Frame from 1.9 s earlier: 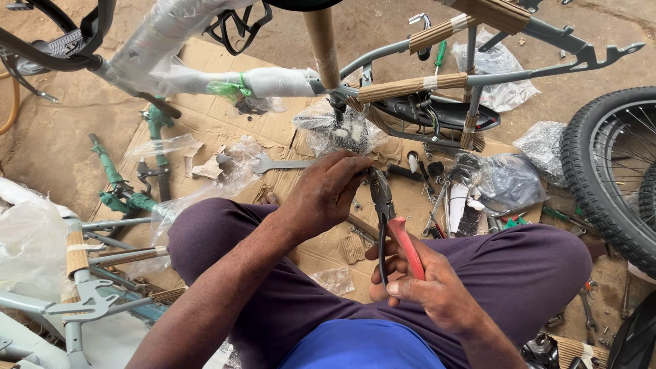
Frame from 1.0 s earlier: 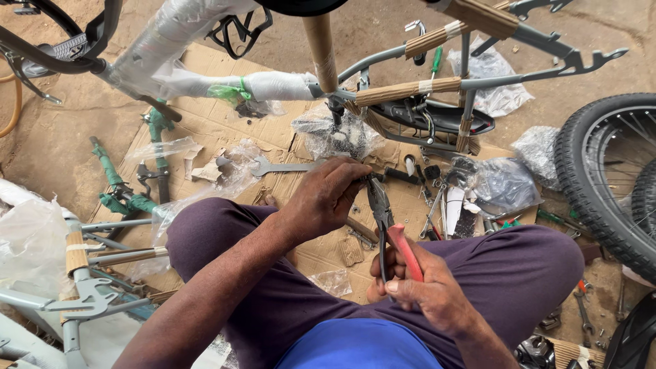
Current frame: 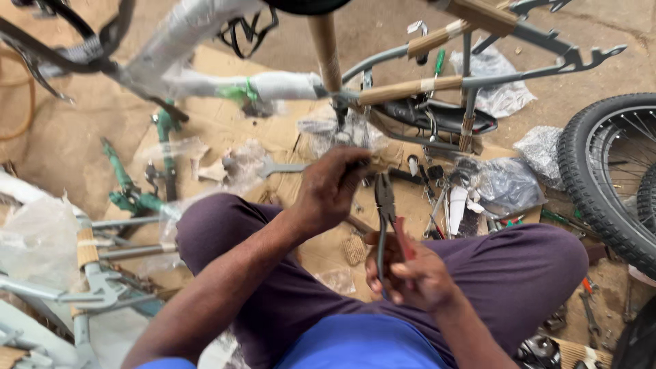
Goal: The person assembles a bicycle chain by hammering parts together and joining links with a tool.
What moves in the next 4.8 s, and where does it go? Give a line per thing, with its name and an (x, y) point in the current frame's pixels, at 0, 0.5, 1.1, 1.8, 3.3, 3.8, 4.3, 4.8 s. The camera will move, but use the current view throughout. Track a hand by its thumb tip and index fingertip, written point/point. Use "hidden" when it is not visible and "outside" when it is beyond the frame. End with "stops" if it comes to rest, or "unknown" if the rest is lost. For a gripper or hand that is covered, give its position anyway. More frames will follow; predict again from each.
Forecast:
red and black handled pliers: (390, 220) (366, 205) (345, 192) stops
black bicycle chain: (348, 144) (363, 153) (357, 152) (356, 152) (419, 147) (435, 99) (433, 98) (440, 96)
left hand: (366, 174)/(370, 160) (369, 156)/(370, 142) (356, 157)/(358, 151) (354, 158)/(355, 153) outside (497, 3)/(498, 13) (499, 6)/(499, 12) (501, 6)/(506, 11)
right hand: (398, 264)/(369, 239) (372, 169)/(386, 152) (366, 158)/(369, 150) (357, 160)/(363, 152) (494, 77)/(474, 82) (493, 35)/(488, 33) (487, 34)/(476, 27) (490, 34)/(478, 31)

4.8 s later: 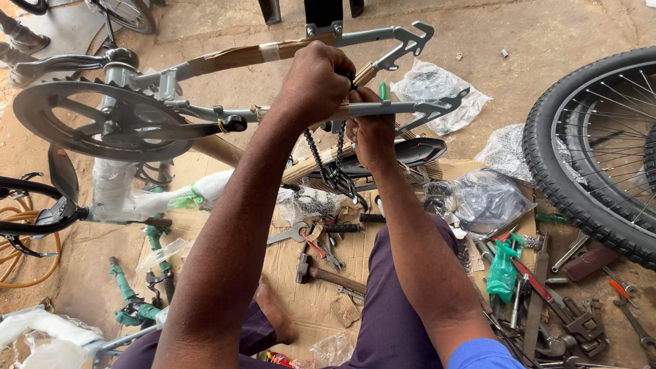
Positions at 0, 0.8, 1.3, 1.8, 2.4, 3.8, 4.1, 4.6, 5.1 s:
black bicycle chain: (331, 164) (338, 146) (328, 149) (329, 128) (249, 172) (246, 200) (253, 201) (254, 199) (262, 190)
left hand: (342, 76)/(351, 75) (290, 102)/(293, 117) (290, 150)/(289, 129) (288, 140)/(293, 137) (219, 200)/(228, 196) (243, 268)/(242, 248) (244, 275)/(243, 250) (248, 282)/(248, 253) (254, 281)/(249, 253)
right hand: (354, 95)/(347, 93) (366, 115)/(365, 125) (345, 181)/(356, 166) (351, 168)/(364, 177) (313, 192)/(322, 190) (289, 265)/(279, 254) (268, 261)/(264, 251) (261, 255)/(262, 248) (270, 249)/(271, 247)

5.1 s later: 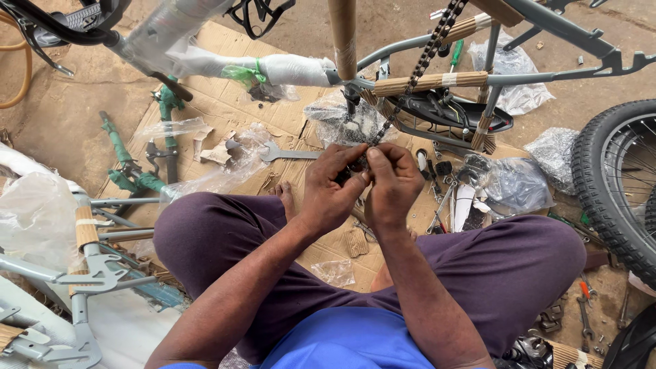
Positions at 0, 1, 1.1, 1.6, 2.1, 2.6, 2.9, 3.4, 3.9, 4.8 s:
black bicycle chain: (412, 82) (409, 87) (410, 89) (401, 88) (390, 92) (398, 96) (394, 94) (395, 88) (397, 87) (375, 88)
left hand: (364, 175)/(365, 146) (365, 180)/(368, 148) (367, 178)/(370, 150) (351, 140)/(348, 129) (358, 127)/(356, 119) (349, 138)/(359, 139) (319, 133)/(356, 137) (312, 135)/(355, 136) (326, 142)/(355, 138) (338, 125)/(335, 112)
right hand: (377, 151)/(378, 149) (381, 155)/(379, 148) (381, 155)/(379, 148) (347, 216)/(345, 216) (375, 185)/(370, 179) (399, 171)/(395, 163) (377, 150)/(375, 142) (360, 146)/(359, 142) (356, 145)/(359, 138) (357, 190)/(363, 184)

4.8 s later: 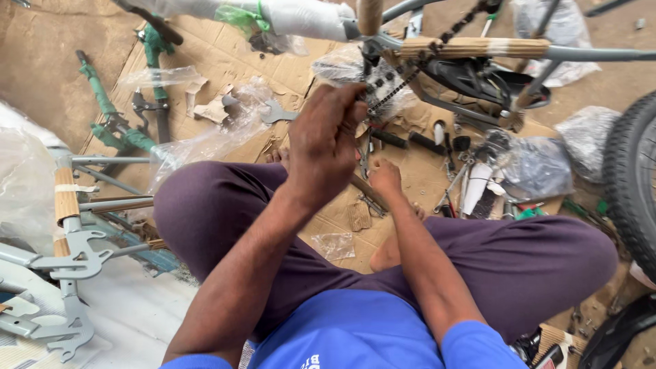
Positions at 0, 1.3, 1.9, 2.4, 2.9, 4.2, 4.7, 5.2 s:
red and black handled pliers: hidden (373, 254) (387, 254) (406, 186) (396, 202) (420, 200) stops
black bicycle chain: (415, 64) (432, 53) (424, 57) (440, 60) (446, 53) (501, 29) outside outside
left hand: (364, 106)/(362, 90) (360, 118)/(364, 94) (363, 118)/(367, 94) (372, 128)/(376, 103) (368, 130)/(375, 106) (374, 127)/(364, 70) (373, 38)/(380, 10) outside
right hand: (365, 169)/(372, 162) (370, 272)/(358, 241) (372, 288)/(366, 253) (412, 252)/(387, 205) (395, 243)/(387, 219) (386, 142)/(377, 121) outside outside

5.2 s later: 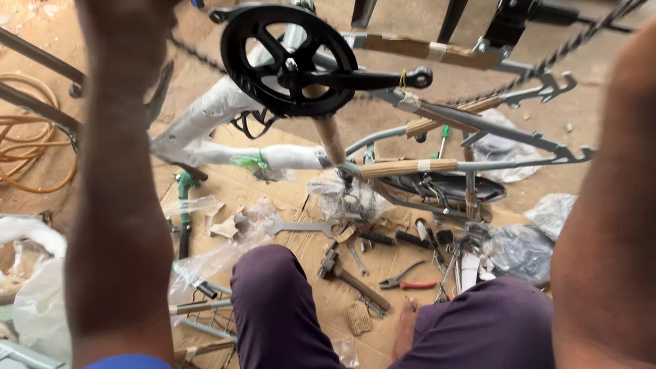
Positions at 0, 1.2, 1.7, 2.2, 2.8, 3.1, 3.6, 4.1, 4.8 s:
black bicycle chain: (451, 99) (443, 35) (440, 37) (430, 40) (417, 40) (434, 47) (437, 70) (418, 74) (426, 80)
black chainring with crank arms: (289, 62) (289, 62) (289, 62) (289, 62) (286, 63) (276, 59) (260, 48) (256, 43) (264, 35)
left hand: outside (256, 3)/(261, 5) (250, 12)/(260, 14) (227, 28)/(244, 38) (204, 54)/(232, 58) (196, 50)/(226, 73) (196, 46)/(236, 42) (241, 81)/(266, 81) (230, 55)/(271, 37)
right hand: (622, 3)/outside (617, 46)/(622, 42) (605, 47)/(612, 41) (581, 59)/(588, 52) (581, 75)/(586, 64) (590, 85)/(595, 76) (580, 116)/(589, 107) (552, 120)/(559, 114) (566, 130)/(572, 125)

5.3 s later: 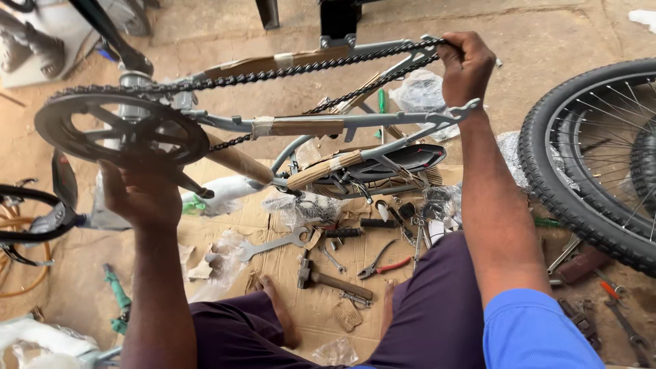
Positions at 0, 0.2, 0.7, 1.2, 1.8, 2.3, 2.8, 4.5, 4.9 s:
red and black handled pliers: (379, 265) (379, 265) (379, 265) (379, 265) (379, 265) (379, 265) (379, 265) (360, 269) (324, 249)
black bicycle chain: (297, 70) (290, 75) (303, 105) (196, 120) (206, 118) (198, 124) (200, 124) hidden (285, 156)
black chainring with crank arms: (123, 129) (123, 131) (151, 127) stops
left hand: (95, 165)/(129, 137) (98, 165)/(137, 126) (85, 170)/(69, 162) (295, 93)/(291, 66) (303, 77)/(315, 76) (281, 75)/(297, 78) (290, 77)/(310, 73) unknown
right hand: (440, 47)/(444, 40) (437, 51)/(440, 44) (458, 35)/(456, 32) (290, 79)/(293, 71) (303, 79)/(311, 75) (291, 69)/(283, 72) (294, 71)/(285, 75) (355, 275)/(368, 275) (320, 304)/(311, 273)

